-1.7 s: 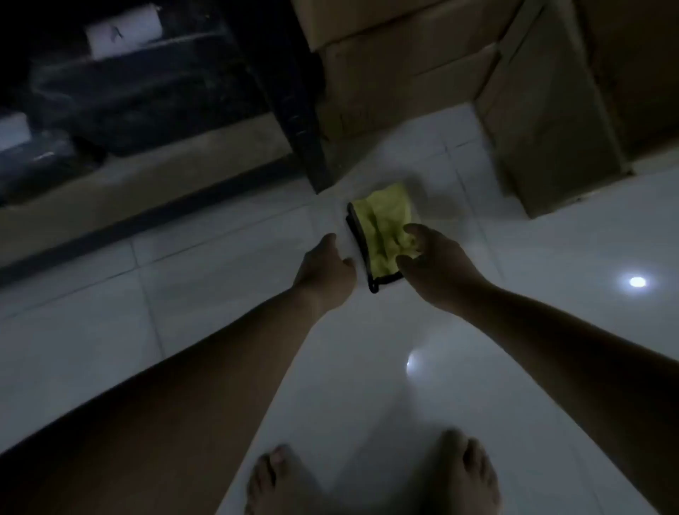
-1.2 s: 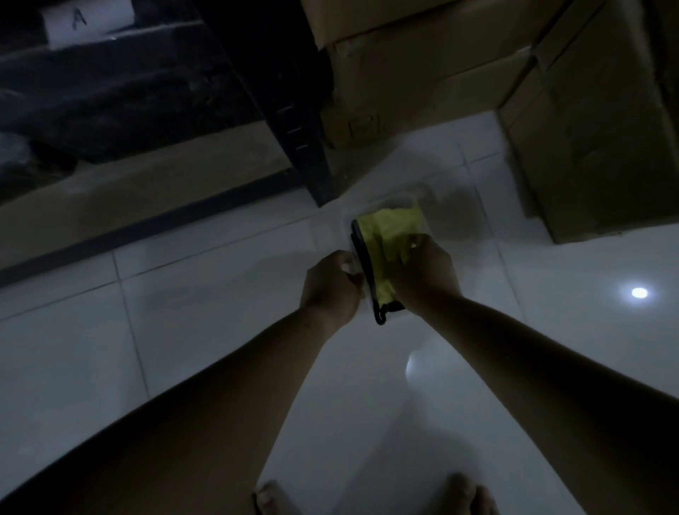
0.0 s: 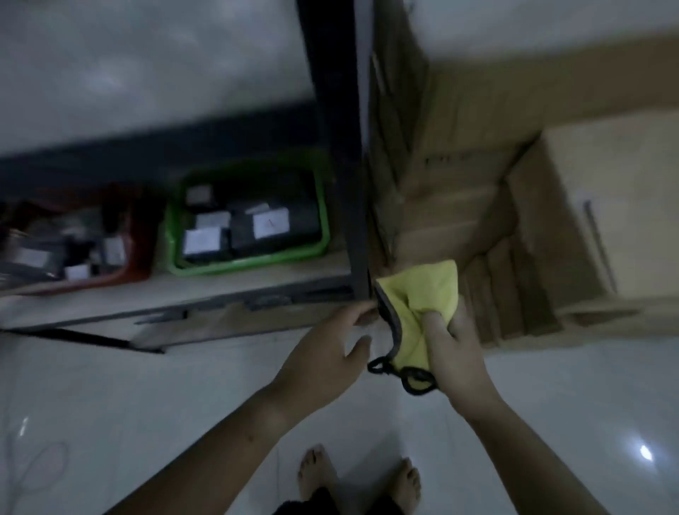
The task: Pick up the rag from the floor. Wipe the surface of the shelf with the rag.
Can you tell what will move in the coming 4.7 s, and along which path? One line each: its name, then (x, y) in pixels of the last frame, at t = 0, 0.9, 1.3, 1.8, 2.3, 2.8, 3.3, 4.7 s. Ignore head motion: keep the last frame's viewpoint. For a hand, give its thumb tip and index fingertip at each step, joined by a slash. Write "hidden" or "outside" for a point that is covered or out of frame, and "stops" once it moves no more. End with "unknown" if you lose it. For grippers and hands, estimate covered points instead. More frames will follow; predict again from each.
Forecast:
yellow rag with dark trim: (414, 316) outside (261, 19) outside (181, 33) (211, 11) (261, 17) outside
left hand: (367, 334)/(375, 300) (1, 113)/(31, 71) (49, 151)/(68, 88) (45, 142)/(58, 74) (48, 144)/(54, 74) (57, 147)/(62, 77) (52, 144)/(63, 80) (52, 144)/(67, 79)
right hand: (429, 312)/(417, 305) outside (243, 31)/(273, 13) outside (183, 31)/(175, 5) (212, 34)/(208, 8) (263, 38)/(279, 9) outside

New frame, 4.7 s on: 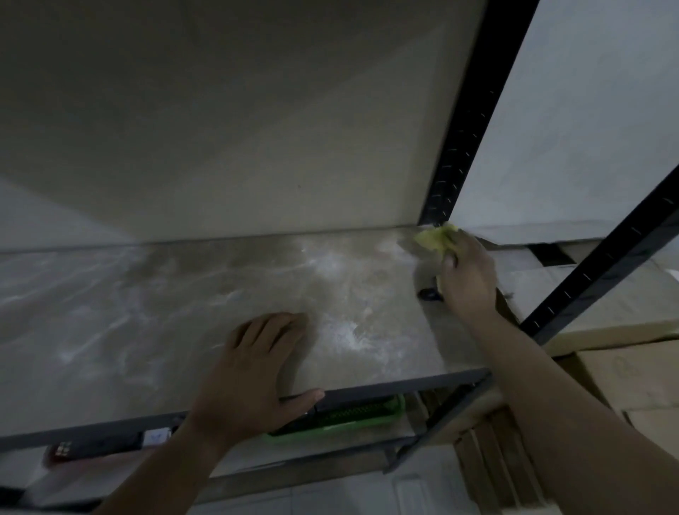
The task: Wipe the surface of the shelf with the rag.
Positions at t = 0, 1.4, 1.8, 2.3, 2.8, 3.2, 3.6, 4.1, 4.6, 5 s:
yellow rag with dark trim: (438, 245) (358, 256) (374, 252) (404, 259) (418, 237) (336, 250) (410, 221) (326, 266) (412, 263) (366, 283)
left hand: (321, 389)/(304, 324) (320, 395)/(303, 333) (322, 396)/(306, 335) stops
right hand: (449, 255)/(446, 234) (371, 255)/(358, 246) (382, 261)/(378, 249) (410, 270)/(411, 256) (428, 244)/(431, 234) (345, 255)/(338, 244) (417, 225)/(413, 210) (336, 276)/(320, 266) (424, 275)/(423, 260) (373, 282)/(364, 263)

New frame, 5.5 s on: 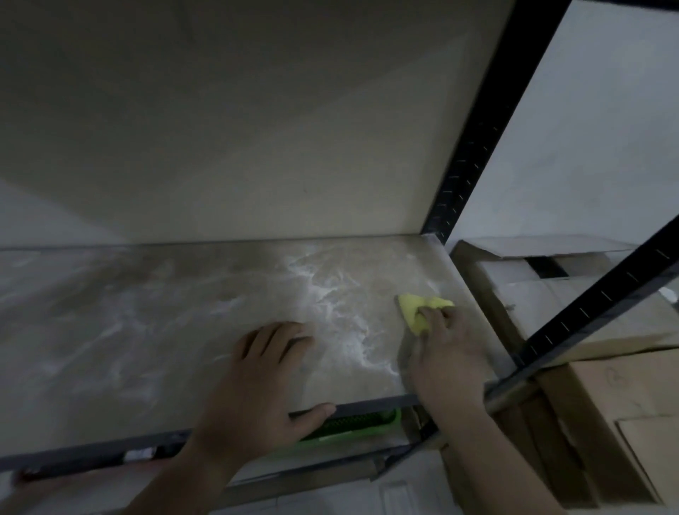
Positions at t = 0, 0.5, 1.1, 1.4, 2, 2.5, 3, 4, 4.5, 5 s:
yellow rag with dark trim: (420, 312) (446, 267) (331, 282) (422, 235) (345, 278) (390, 295) (395, 272) (366, 277) (368, 256) (369, 239)
left hand: (334, 402)/(313, 349) (333, 407)/(313, 349) (332, 409)/(314, 350) (331, 410)/(312, 349) (331, 412)/(313, 350) (333, 411)/(315, 350) (330, 413)/(313, 350) (329, 417)/(314, 346) unknown
right hand: (421, 336)/(427, 316) (452, 266)/(447, 261) (342, 292)/(333, 272) (433, 239)/(423, 214) (356, 276)/(339, 261) (404, 310)/(390, 291) (402, 292)/(395, 267) (390, 281)/(373, 263) unknown

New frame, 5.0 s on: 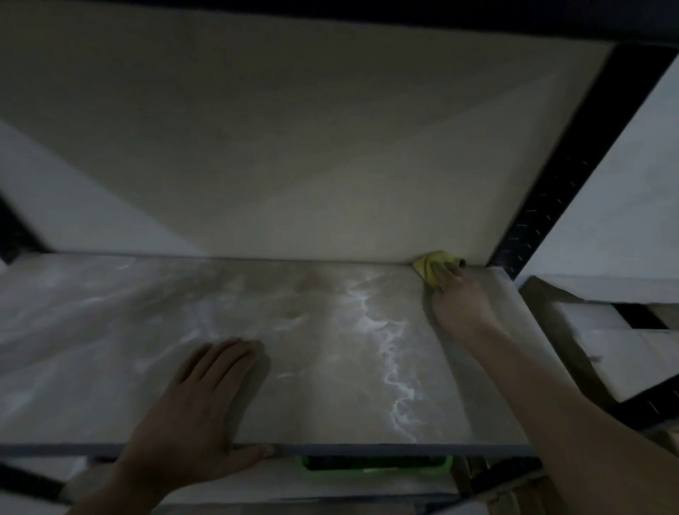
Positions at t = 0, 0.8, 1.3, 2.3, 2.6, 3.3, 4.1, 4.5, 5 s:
yellow rag with dark trim: (435, 269) (489, 292) (436, 303) (399, 292) (313, 316) (505, 355) (283, 332) (483, 343) (311, 325)
left hand: (270, 440)/(247, 361) (271, 447)/(256, 359) (271, 447)/(254, 358) (271, 446)/(257, 358) (273, 444)/(258, 355) (268, 444)/(254, 356) (210, 448)/(215, 360) (210, 449)/(217, 358) (213, 448)/(217, 354)
right hand: (439, 283)/(435, 271) (491, 313)/(495, 301) (435, 327)/(436, 318) (404, 304)/(403, 289) (326, 326)/(314, 305) (506, 380)/(510, 349) (278, 347)/(290, 318) (493, 340)/(490, 319) (302, 343)/(312, 316)

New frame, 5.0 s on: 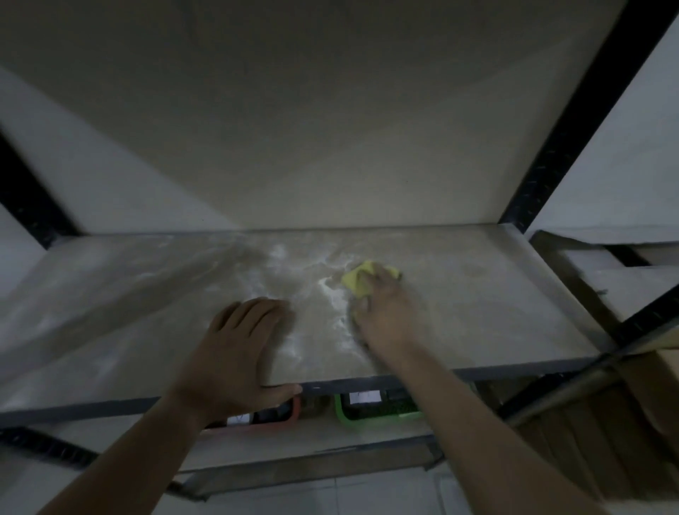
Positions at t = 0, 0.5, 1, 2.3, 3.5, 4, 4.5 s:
yellow rag with dark trim: (364, 279) (461, 257) (374, 246) (317, 245) (419, 248) (363, 282) (461, 241)
left hand: (300, 387)/(283, 311) (299, 384)/(281, 310) (300, 383)/(282, 309) (302, 385)/(281, 310) (301, 385)/(277, 308) (300, 386)/(279, 307) (238, 386)/(222, 307)
right hand: (361, 294)/(361, 273) (473, 258)/(466, 248) (375, 265)/(373, 254) (334, 249)/(323, 232) (437, 253)/(424, 236) (366, 305)/(362, 279) (474, 241)/(468, 233)

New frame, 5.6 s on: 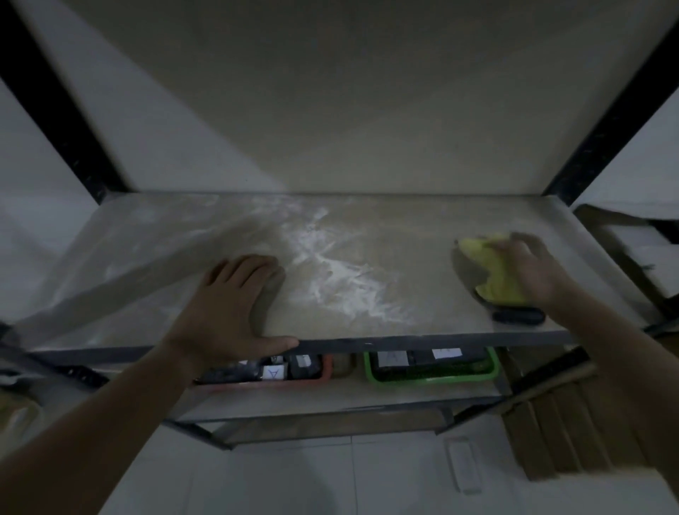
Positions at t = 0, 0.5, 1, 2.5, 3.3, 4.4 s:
yellow rag with dark trim: (494, 271) (396, 266) (453, 227) (330, 219) (330, 234) (316, 209)
right hand: (492, 250)/(490, 241) (398, 290)/(404, 273) (466, 233)/(462, 213) (336, 230)/(346, 221) (336, 254)/(339, 226) (328, 212)/(325, 196)

